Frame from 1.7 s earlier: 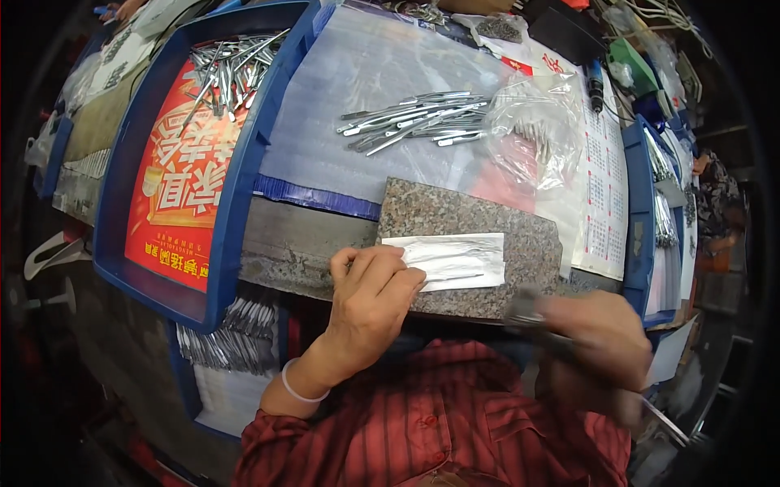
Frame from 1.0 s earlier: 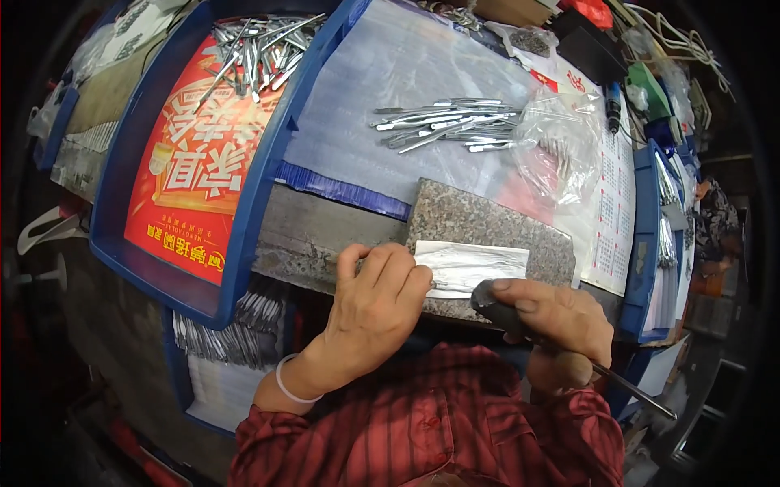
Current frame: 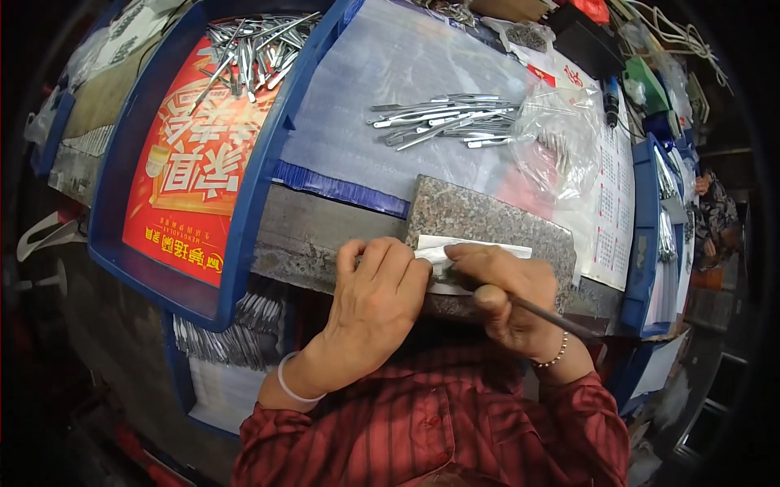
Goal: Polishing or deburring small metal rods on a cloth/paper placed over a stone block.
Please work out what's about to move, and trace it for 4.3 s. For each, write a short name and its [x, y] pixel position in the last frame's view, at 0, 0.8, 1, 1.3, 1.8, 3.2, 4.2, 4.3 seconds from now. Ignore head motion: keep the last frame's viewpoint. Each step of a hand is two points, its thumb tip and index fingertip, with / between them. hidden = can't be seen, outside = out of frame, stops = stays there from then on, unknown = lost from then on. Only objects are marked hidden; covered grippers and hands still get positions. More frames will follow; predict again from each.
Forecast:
dark-handled screwdriver: [507, 297] [555, 291] [587, 301] [571, 311] [528, 315] [447, 345] [552, 314] [553, 312]
slim silver metal rod: [436, 282] [457, 278] [458, 276] [466, 321] [449, 346] hidden hidden hidden
left hand: [415, 289]/[420, 275] [411, 283]/[420, 274] [407, 282]/[415, 274] [398, 325]/[403, 322] [392, 359]/[393, 358] [234, 363]/[234, 361] [375, 307]/[387, 294] [392, 281]/[404, 266]
right hand: [458, 293]/[465, 271] [525, 287]/[518, 271] [579, 291]/[550, 280] [561, 304]/[532, 297] [518, 313]/[481, 318] [414, 355]/[409, 345] [523, 314]/[516, 309] [522, 313]/[515, 308]

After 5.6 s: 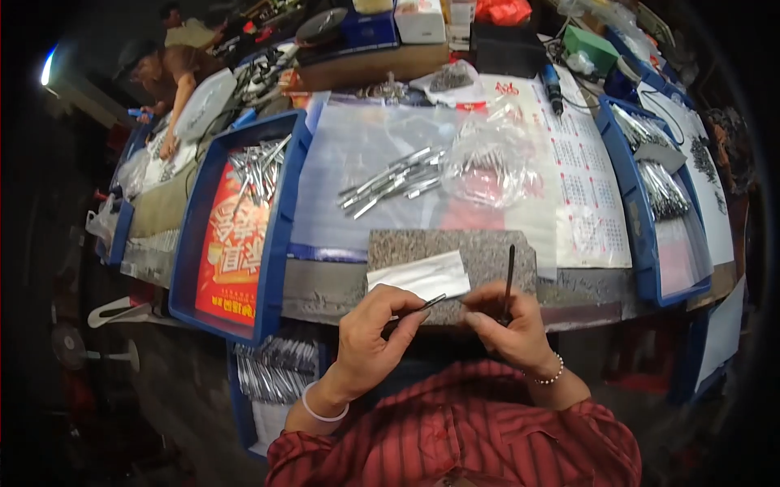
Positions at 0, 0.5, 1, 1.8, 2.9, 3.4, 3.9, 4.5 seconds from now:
dark-handled screwdriver: [506, 304] [507, 303] [502, 171] [488, 167] [489, 320] [480, 349] [469, 367] [487, 378]
slim silver metal rod: [424, 306] [439, 332] [404, 350] [404, 358] [427, 337] [418, 342] [411, 342] [430, 348]
left hand: [421, 314]/[415, 303] [417, 346]/[416, 334] [385, 348]/[392, 338] [393, 354]/[397, 344] [402, 331]/[404, 325] [391, 328]/[408, 321] [385, 329]/[403, 324] [408, 347]/[411, 338]
right hand: [468, 320]/[463, 301] [465, 327]/[464, 320] [493, 195]/[494, 191] [488, 186]/[486, 177] [459, 343]/[451, 325] [458, 356]/[440, 340] [446, 369]/[430, 348] [464, 361]/[450, 348]

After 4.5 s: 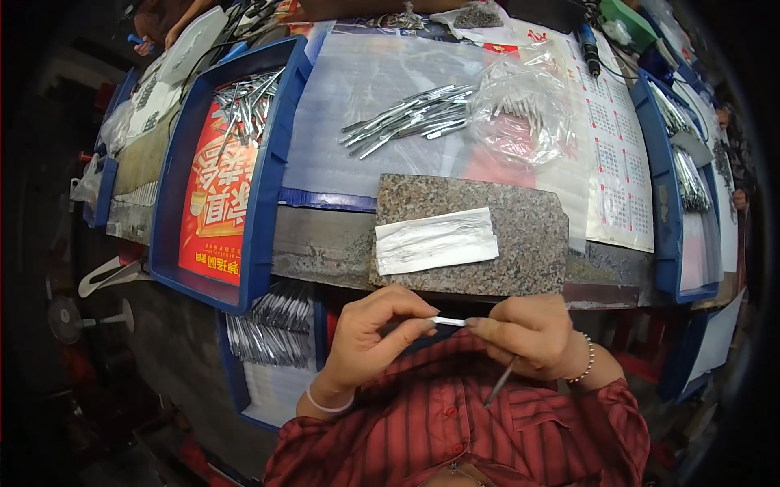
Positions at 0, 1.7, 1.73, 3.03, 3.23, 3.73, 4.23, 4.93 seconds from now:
dark-handled screwdriver: [512, 363] [436, 276] [438, 270] [516, 289] [506, 297] [481, 298] [540, 282] [466, 275]
slim silver metal rod: [448, 321] [407, 269] [409, 267] [427, 313] [421, 320] [387, 337] [415, 292] [422, 257]
left hand: [422, 318]/[427, 309] [395, 274]/[397, 258] [394, 274]/[397, 257] [388, 322]/[383, 319] [384, 330]/[377, 327] [352, 348]/[345, 346] [374, 302]/[364, 301] [405, 268]/[406, 253]
right hand: [486, 339]/[474, 324] [401, 286]/[414, 263] [397, 278]/[417, 261] [475, 299]/[470, 288] [464, 308]/[460, 302] [443, 313]/[439, 304] [529, 275]/[497, 273] [430, 279]/[425, 250]

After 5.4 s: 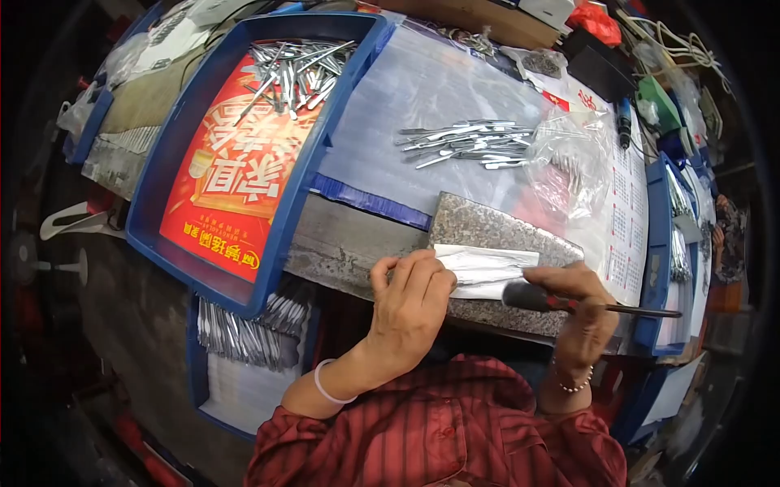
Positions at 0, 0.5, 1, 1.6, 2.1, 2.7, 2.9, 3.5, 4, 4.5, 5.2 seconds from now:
dark-handled screwdriver: [583, 304] [568, 323] [524, 335] [556, 339] [544, 340] [547, 338] [605, 290] [538, 166] [576, 296] [548, 347] [546, 356]
slim silver metal rod: [478, 282] [276, 341] hidden hidden hidden hidden hidden hidden hidden hidden hidden
slim silver metal rod: hidden hidden hidden hidden hidden [445, 307] [473, 362] [443, 386] [481, 364] [517, 340] [493, 339]
left hand: [442, 291]/[450, 280] [265, 356]/[264, 354] [212, 346]/[210, 344] [382, 266]/[391, 255] [406, 133]/[400, 129] [430, 286]/[428, 272] [441, 355]/[443, 343] [422, 381]/[418, 369] [462, 356]/[471, 347] [500, 342]/[506, 331] [473, 322]/[480, 313]
right hand: [597, 298]/[539, 280] [557, 318]/[538, 311] [495, 339]/[484, 333] [521, 338]/[519, 331] [520, 340]/[520, 335] [526, 338]/[522, 328] [577, 290]/[573, 279] [543, 173]/[546, 164] [551, 313]/[551, 297] [526, 355]/[529, 321] [516, 361]/[513, 340]

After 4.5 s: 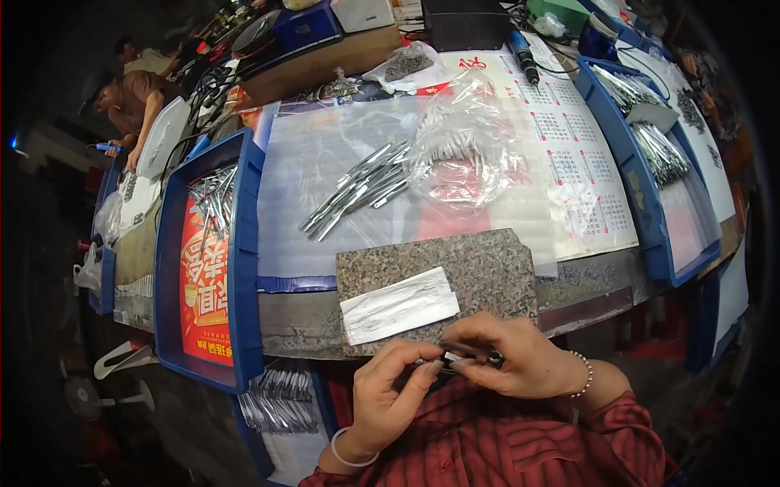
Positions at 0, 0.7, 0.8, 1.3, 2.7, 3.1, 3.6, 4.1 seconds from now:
dark-handled screwdriver: [485, 356] [487, 364] [480, 369] [460, 392] [485, 298] [538, 383] [489, 297] [431, 334]
slim silver metal rod: [446, 358] [418, 365] [415, 366] [397, 369] [411, 315] [416, 315] [412, 314] [406, 319]
left hand: [433, 365]/[434, 353] [389, 356]/[401, 344] [384, 356]/[399, 341] [376, 360]/[391, 345] [389, 329]/[385, 321] stops
right hand: [461, 370]/[446, 338] [453, 378]/[439, 360] [449, 381]/[433, 361] [435, 387]/[413, 372] [464, 304]/[461, 293] [496, 358]/[472, 326] [454, 297]/[450, 287] [408, 338]/[413, 318]

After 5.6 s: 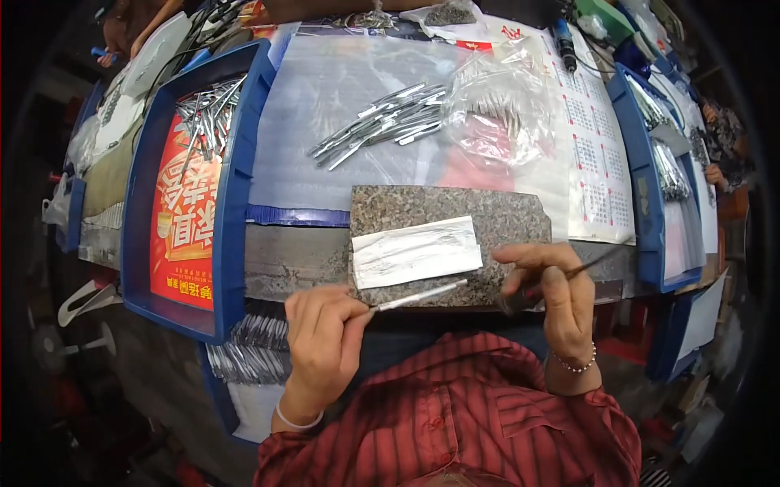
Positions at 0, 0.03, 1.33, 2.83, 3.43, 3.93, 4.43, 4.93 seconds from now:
dark-handled screwdriver: [558, 279] [558, 278] [512, 309] [430, 269] [545, 268] [496, 292] [489, 304] [501, 313]
slim silver metal rod: [414, 297] [422, 300] [427, 336] [391, 266] [392, 290] [243, 390] hidden hidden
left hand: [365, 313]/[361, 310] [367, 317]/[363, 314] [393, 356]/[388, 353] [376, 277]/[373, 262] [358, 301]/[347, 298] [223, 385]/[225, 386] [235, 377]/[239, 362] unknown
right hand: [551, 269]/[518, 270] [543, 272]/[512, 270] [475, 317]/[469, 308] [386, 278]/[393, 257] [536, 256]/[505, 252] [468, 288]/[459, 291] [455, 308]/[446, 307] [470, 323]/[464, 314]

